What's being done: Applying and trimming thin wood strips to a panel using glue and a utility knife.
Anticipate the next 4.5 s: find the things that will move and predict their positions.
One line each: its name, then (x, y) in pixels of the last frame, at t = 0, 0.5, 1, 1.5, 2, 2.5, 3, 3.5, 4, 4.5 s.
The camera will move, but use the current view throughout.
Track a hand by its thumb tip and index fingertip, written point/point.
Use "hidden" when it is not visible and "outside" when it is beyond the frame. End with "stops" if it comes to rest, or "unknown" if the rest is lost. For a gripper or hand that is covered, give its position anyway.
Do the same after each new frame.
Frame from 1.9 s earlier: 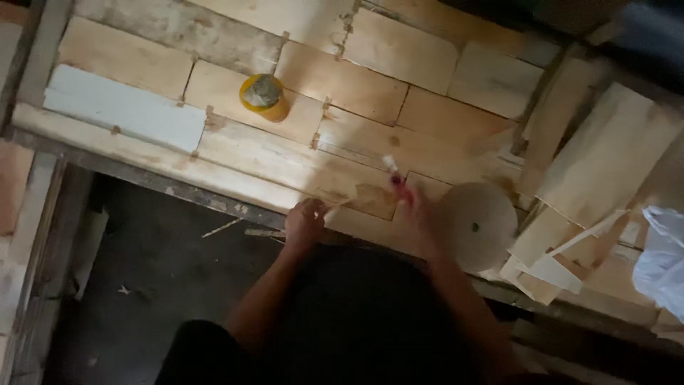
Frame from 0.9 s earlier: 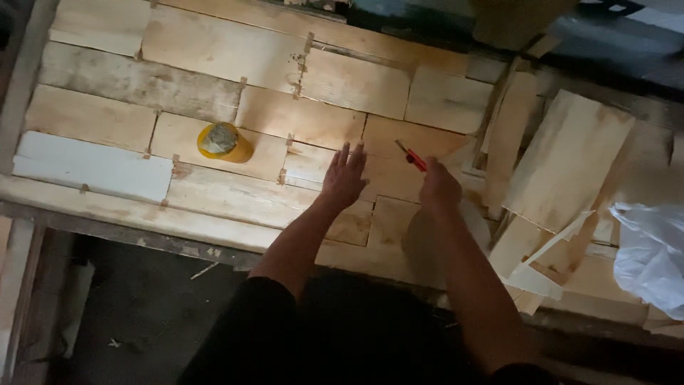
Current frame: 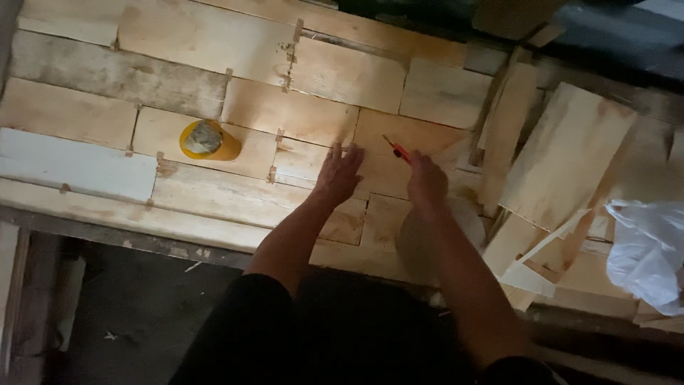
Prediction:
red utility knife: (403, 154) (402, 155) (457, 160) (455, 167) (452, 174) stops
left hand: (362, 178)/(360, 147) (363, 179)/(358, 149) (377, 169)/(367, 146) (364, 154)/(368, 148) (365, 152)/(371, 139) (363, 149)/(364, 140) (368, 151)/(364, 139) (367, 145)/(371, 129) (371, 143)/(374, 126) (362, 143)/(350, 123)
right hand: (418, 168)/(414, 150) (407, 163)/(412, 151) (407, 162)/(408, 154) (402, 145)/(405, 141) (396, 121)/(400, 119) (400, 114)/(404, 115) (393, 113)/(395, 101) (394, 126)/(395, 101) (399, 136)/(399, 109) (406, 152)/(408, 135)

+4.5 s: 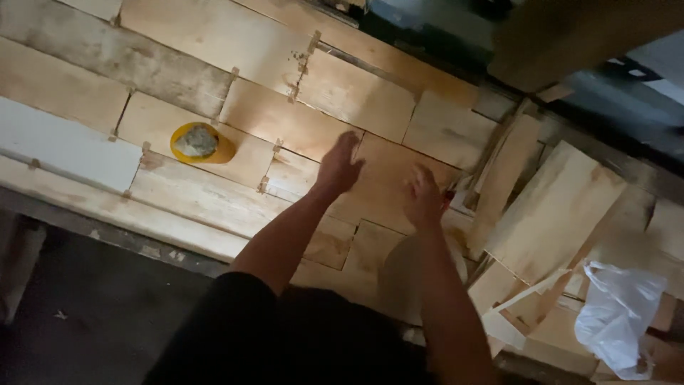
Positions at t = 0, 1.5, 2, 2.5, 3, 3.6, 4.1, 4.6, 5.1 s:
strip of brown paper tape: hidden (286, 264) (290, 266) (279, 278) (262, 282) (245, 238) (214, 234) (203, 183) (206, 163)
left hand: (365, 164)/(356, 141) (272, 266)/(264, 253) (264, 262)/(266, 256) (264, 259)/(270, 255) (249, 268)/(254, 254) (230, 245)/(239, 234) (214, 235)/(225, 235) (191, 189)/(190, 189) (196, 172)/(182, 170)
right hand: (408, 181)/(413, 163) (300, 282)/(307, 269) (312, 279)/(314, 273) (284, 292)/(288, 287) (270, 293)/(275, 289) (262, 248)/(261, 242) (208, 229)/(216, 225) (232, 173)/(238, 161) (212, 160)/(224, 151)

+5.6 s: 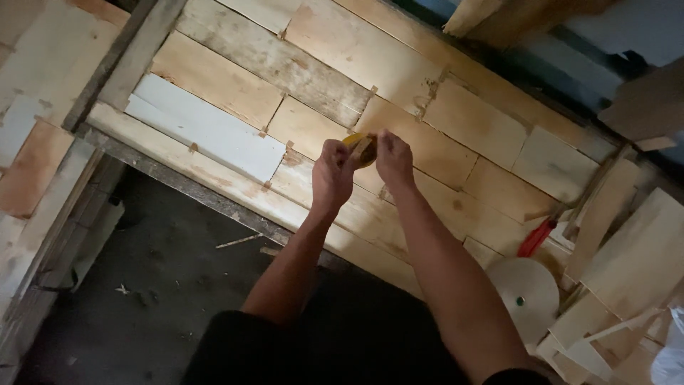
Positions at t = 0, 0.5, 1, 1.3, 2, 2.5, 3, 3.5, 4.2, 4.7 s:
strip of brown paper tape: (362, 148) (361, 146) (359, 152) (361, 152) (357, 155) (409, 201) (477, 199) (494, 169) (492, 163) (489, 163)
left hand: (354, 155)/(343, 151) (355, 152)/(344, 145) (352, 156)/(344, 149) (357, 161)/(349, 153) (356, 166)/(346, 160) (397, 210)/(392, 198) (472, 203)/(469, 201) (491, 172)/(487, 175) (487, 165)/(480, 168) (484, 162)/(477, 169)
right hand: (378, 132)/(373, 135) (361, 144)/(369, 139) (379, 138)/(370, 140) (392, 137)/(370, 141) (359, 152)/(375, 145) (434, 188)/(430, 190) (515, 195)/(518, 187) (516, 163)/(514, 153) (500, 155)/(503, 155) (497, 155)/(501, 154)

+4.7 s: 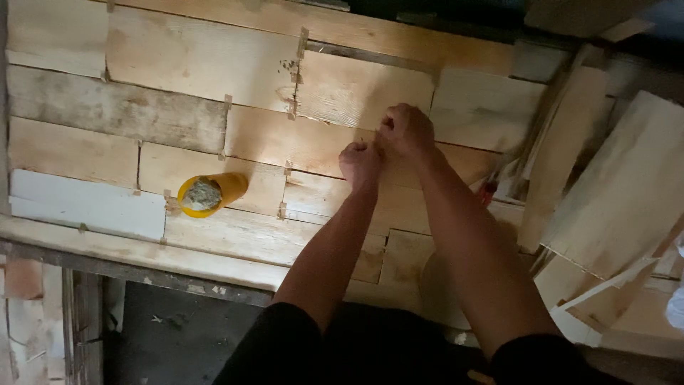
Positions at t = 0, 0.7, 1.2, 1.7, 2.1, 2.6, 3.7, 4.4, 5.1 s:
red utility knife: (486, 192) (486, 192) (486, 192) (486, 192) (486, 192) (471, 208) (406, 154) (408, 158) (430, 165)
orange-brown veneer piece: (458, 164) (458, 164) (458, 164) (458, 164) (458, 164) (458, 164) (458, 164) (458, 164) (456, 178)
right hand: (380, 128)/(387, 124) (388, 122)/(396, 105) (377, 134)/(396, 117) (377, 130)/(397, 120) (386, 122)/(396, 118) (469, 176)/(472, 169) (427, 174)/(414, 153) (425, 177)/(415, 156) (449, 184)/(438, 161)

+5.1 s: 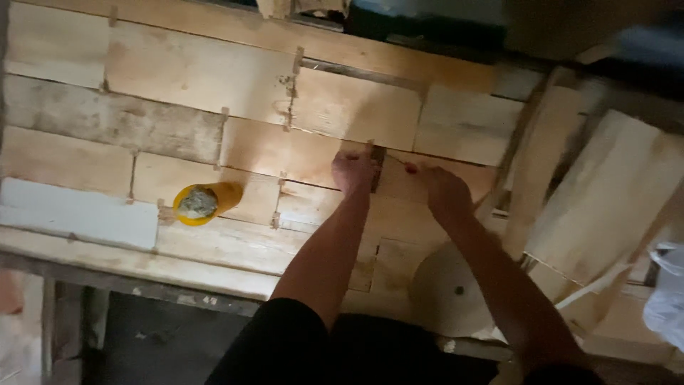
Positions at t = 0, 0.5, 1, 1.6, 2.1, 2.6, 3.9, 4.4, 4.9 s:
red utility knife: (415, 169) (408, 174) (393, 177) (390, 173) (405, 216) (378, 212) stops
left hand: (371, 143)/(360, 159) (362, 152)/(361, 156) (364, 154)/(361, 156) (357, 155)/(357, 153) (370, 158)/(363, 152) stops
right hand: (432, 183)/(422, 162) (428, 181)/(417, 163) (410, 180)/(400, 161) (406, 175)/(408, 162) (422, 214)/(419, 198) (384, 131)/(379, 119) (378, 142)/(385, 127) stops

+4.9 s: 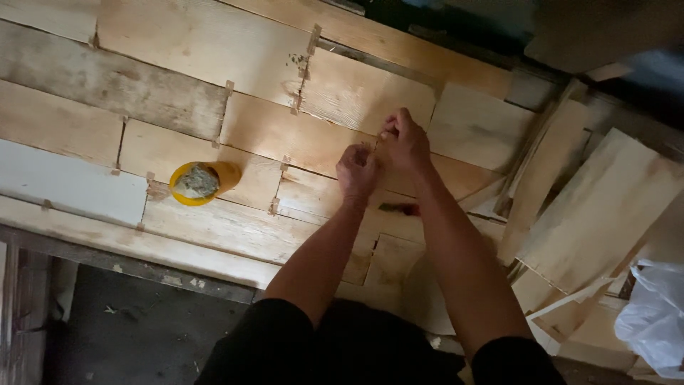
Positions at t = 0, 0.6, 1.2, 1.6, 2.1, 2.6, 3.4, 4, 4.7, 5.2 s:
strip of brown paper tape: (377, 147) (378, 143) (376, 142) (376, 145) (376, 142) (376, 138) (353, 181) hidden hidden hidden
left hand: (371, 152)/(367, 150) (372, 145)/(364, 149) (371, 140)/(363, 147) (370, 138)/(364, 146) (370, 139)/(363, 146) (371, 133)/(363, 143) (360, 175)/(347, 167) (336, 234)/(306, 206) (330, 235)/(303, 202) (328, 234)/(306, 204)
right hand: (383, 133)/(391, 120) (380, 134)/(389, 120) (380, 135)/(385, 123) (376, 145)/(380, 126) (376, 142)/(389, 115) (374, 132)/(398, 101) (393, 113)/(403, 103) (373, 82)/(369, 74) (373, 87)/(366, 91) (524, 98)/(538, 84)

